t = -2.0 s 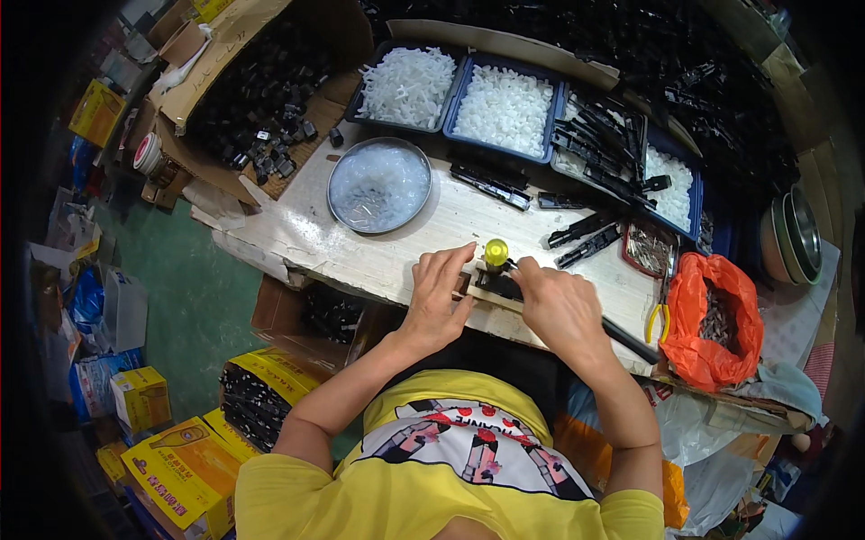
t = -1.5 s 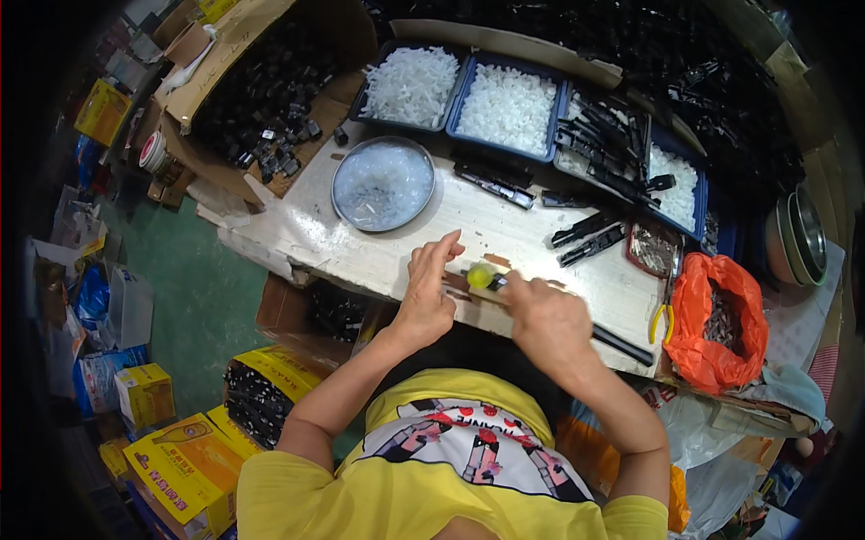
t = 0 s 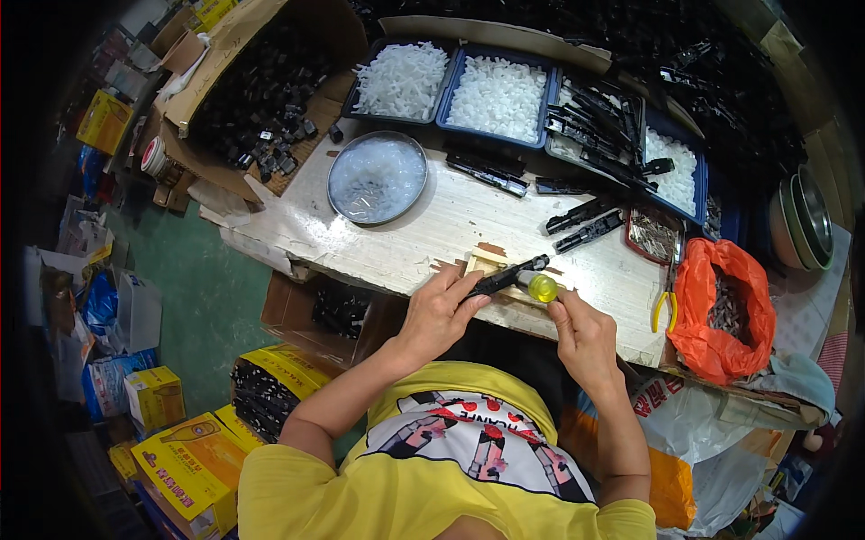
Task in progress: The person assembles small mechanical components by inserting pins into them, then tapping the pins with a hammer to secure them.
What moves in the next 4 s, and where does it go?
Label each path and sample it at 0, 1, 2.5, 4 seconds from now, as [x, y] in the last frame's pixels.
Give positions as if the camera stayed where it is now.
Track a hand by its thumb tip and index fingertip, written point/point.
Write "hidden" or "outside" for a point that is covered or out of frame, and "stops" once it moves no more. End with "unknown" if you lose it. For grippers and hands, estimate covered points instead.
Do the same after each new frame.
yellow-faced hammer: [568, 319] [569, 304] [567, 312] [626, 310]
black assembled mechanism with cover: [504, 278] [502, 283] [513, 274] [510, 253]
left hand: [484, 301]/[480, 276] [481, 298]/[480, 275] [487, 277]/[519, 246] [514, 257]/[526, 233]
right hand: [552, 306]/[554, 296] [556, 294]/[554, 288] [555, 307]/[554, 296] [663, 301]/[672, 299]

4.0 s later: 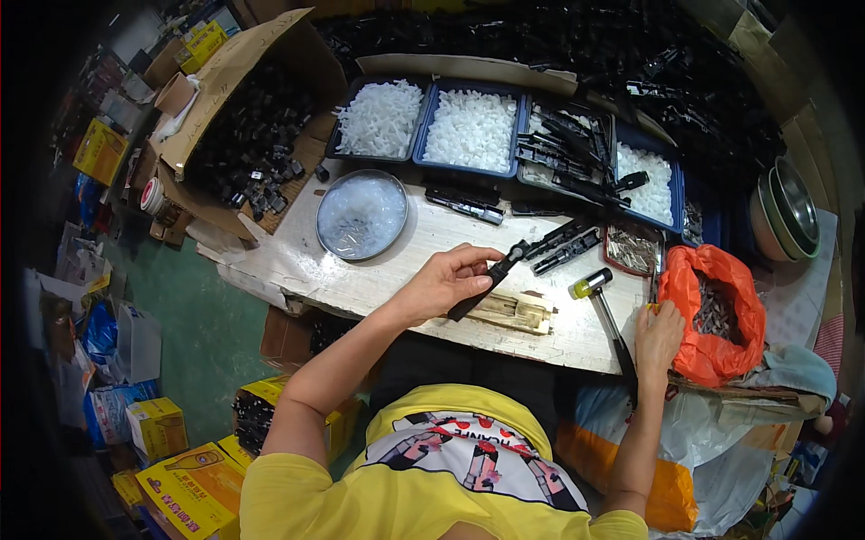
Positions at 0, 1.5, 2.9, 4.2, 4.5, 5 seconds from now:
yellow-handled pliers: [654, 296] [519, 325] [652, 293] [645, 307] stops
black assembled mechanism with cover: [489, 279] [472, 305] hidden hidden hidden hidden
black open mechanism housing: [465, 205] [465, 205] [465, 205] [500, 305] [475, 298] [491, 300]
small black and silver block: [322, 174] [322, 174] [319, 170] [426, 290] [441, 293] [471, 297]
left hand: [492, 282]/[503, 258] [486, 311]/[489, 297] [331, 172]/[321, 166] [421, 291]/[426, 283] [434, 287]/[437, 280] [470, 294]/[466, 289]
right hand: [649, 311]/[658, 308] [518, 342]/[526, 329] [652, 297]/[660, 300] [477, 303]/[470, 290] [499, 278]/[490, 270] [519, 295]/[514, 291]

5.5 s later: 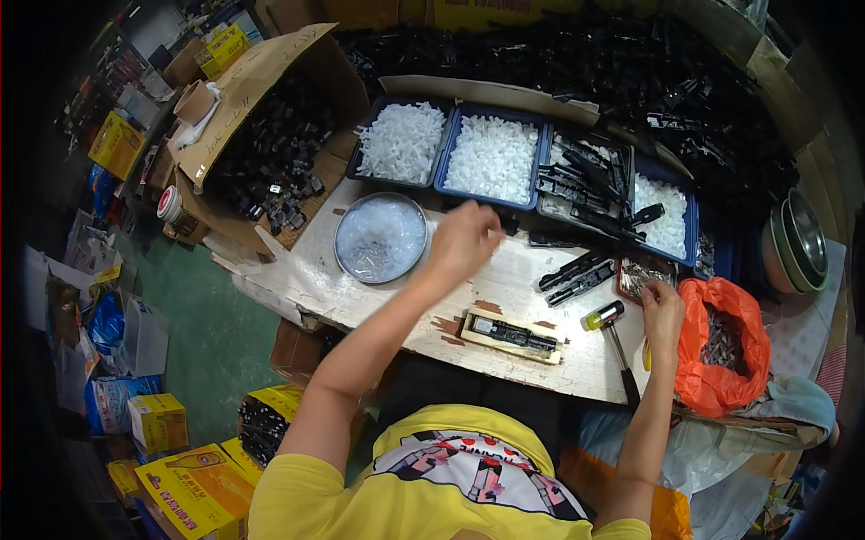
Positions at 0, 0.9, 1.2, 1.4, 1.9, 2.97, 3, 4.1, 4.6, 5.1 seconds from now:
small white plastic piece: hidden hidden hidden [499, 153] [519, 246] [523, 311] [523, 311] [495, 324] hidden hidden
small metal pin: hidden hidden hidden hidden [610, 278] [526, 304] [526, 304] [504, 327] hidden hidden
left hand: [501, 237]/[494, 229] [487, 171]/[490, 166] [503, 173]/[505, 169] [500, 163]/[501, 160] [512, 246]/[514, 237] [518, 318]/[525, 288] [518, 318]/[524, 288] [488, 324]/[497, 308] [497, 326]/[500, 308] [546, 208]/[550, 204]
right hand: [648, 292]/[650, 284] [654, 288]/[654, 278] [653, 284]/[653, 276] [656, 283]/[656, 276] [614, 282]/[615, 273] [531, 306]/[531, 297] [530, 306]/[530, 297] [513, 331]/[514, 327] [531, 327]/[530, 320] [641, 283]/[644, 280]

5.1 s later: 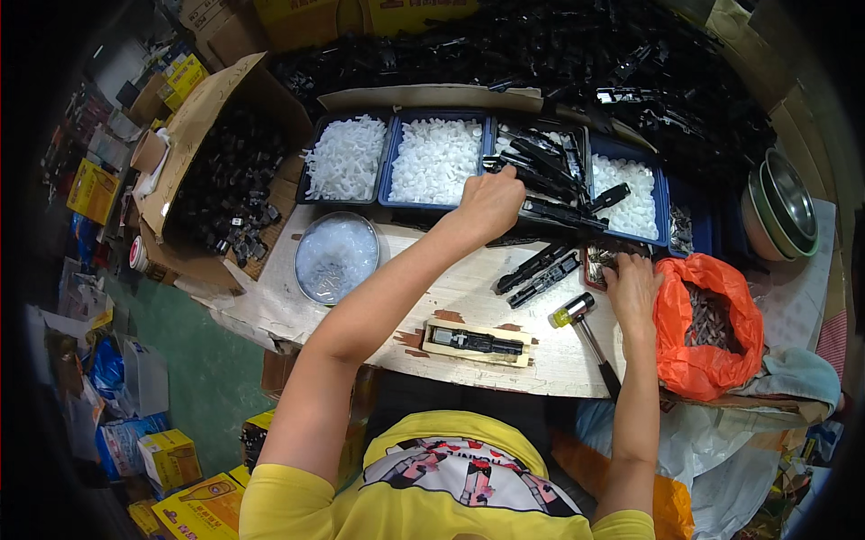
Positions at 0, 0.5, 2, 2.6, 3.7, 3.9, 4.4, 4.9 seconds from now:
small white plastic piece: hidden [514, 187] [482, 333] [479, 330] hidden hidden hidden hidden
left hand: [501, 206]/[505, 201] [511, 185]/[508, 191] [474, 333]/[477, 326] [464, 336]/[470, 323] [492, 324]/[502, 307] [603, 252]/[603, 246] [622, 211]/[626, 208] [576, 297]/[569, 289]
right hand: [614, 269]/[618, 266] [623, 271]/[620, 268] [499, 330]/[488, 320] [491, 340]/[490, 333] [603, 298]/[606, 291] [623, 282]/[625, 277] [621, 276]/[612, 269] [626, 282]/[622, 276]

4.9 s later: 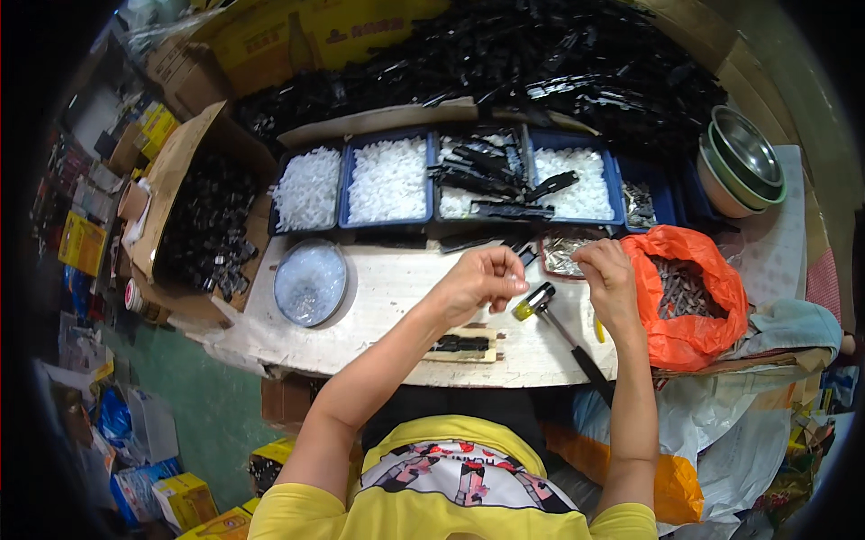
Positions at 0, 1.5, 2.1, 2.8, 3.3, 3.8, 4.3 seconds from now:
small white plastic piece: [524, 285] [464, 344] [427, 337] [445, 340] hidden hidden hidden
small metal pin: [576, 259] [464, 337] [463, 340] [451, 340] hidden hidden hidden
left hand: [528, 285]/[521, 279] [457, 347]/[463, 339] [425, 334]/[426, 325] [442, 350]/[440, 346] [450, 350]/[452, 341] [376, 260]/[367, 251] [322, 209]/[323, 203]
right hand: [583, 265]/[578, 259] [472, 339]/[466, 330] [473, 343]/[472, 338] [466, 344]/[462, 339] [683, 309]/[692, 295] [681, 308]/[692, 298] [693, 296]/[696, 293]

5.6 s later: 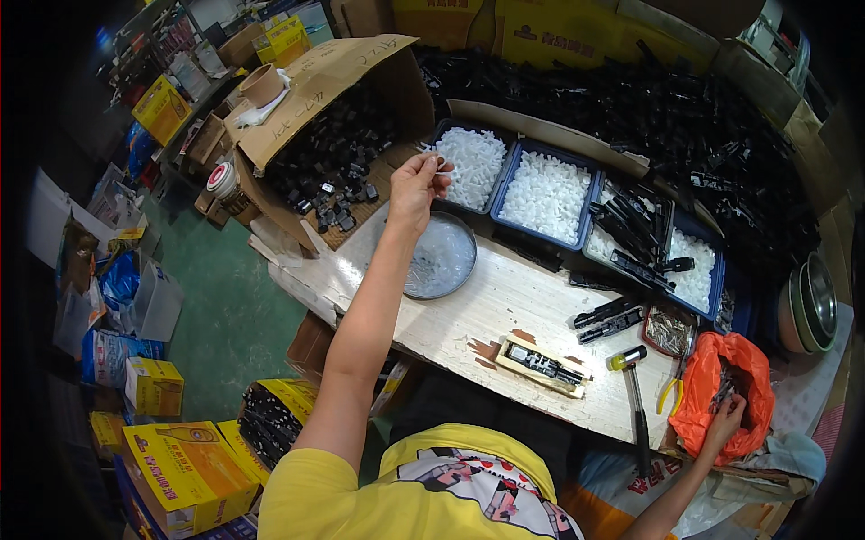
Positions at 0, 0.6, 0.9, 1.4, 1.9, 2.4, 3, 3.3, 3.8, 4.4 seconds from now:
long white plastic lever: [443, 166] [396, 221] [395, 258] [412, 256] [489, 317] [525, 344] [525, 355] [520, 356] [540, 343] [529, 343]
grey metal channel strip: [723, 398] [726, 390] [727, 388] [728, 390] [588, 365] [558, 360] [540, 366] [539, 367] [560, 359] [547, 358]
left hand: [432, 156]/[441, 157] [381, 220]/[391, 215] [395, 261]/[390, 255] [410, 255]/[408, 252] [484, 310]/[490, 302] [518, 339]/[525, 334] [520, 346]/[528, 343] [517, 342]/[527, 345] [420, 334]/[436, 330] [411, 340]/[425, 335]
right hand: [728, 398]/[730, 398] [728, 398]/[729, 396] [726, 393]/[728, 393] [730, 396]/[735, 391] [583, 372]/[590, 360] [556, 371]/[568, 359] [547, 379]/[553, 372] [547, 381]/[553, 371] [568, 378]/[573, 364] [559, 374]/[564, 362]

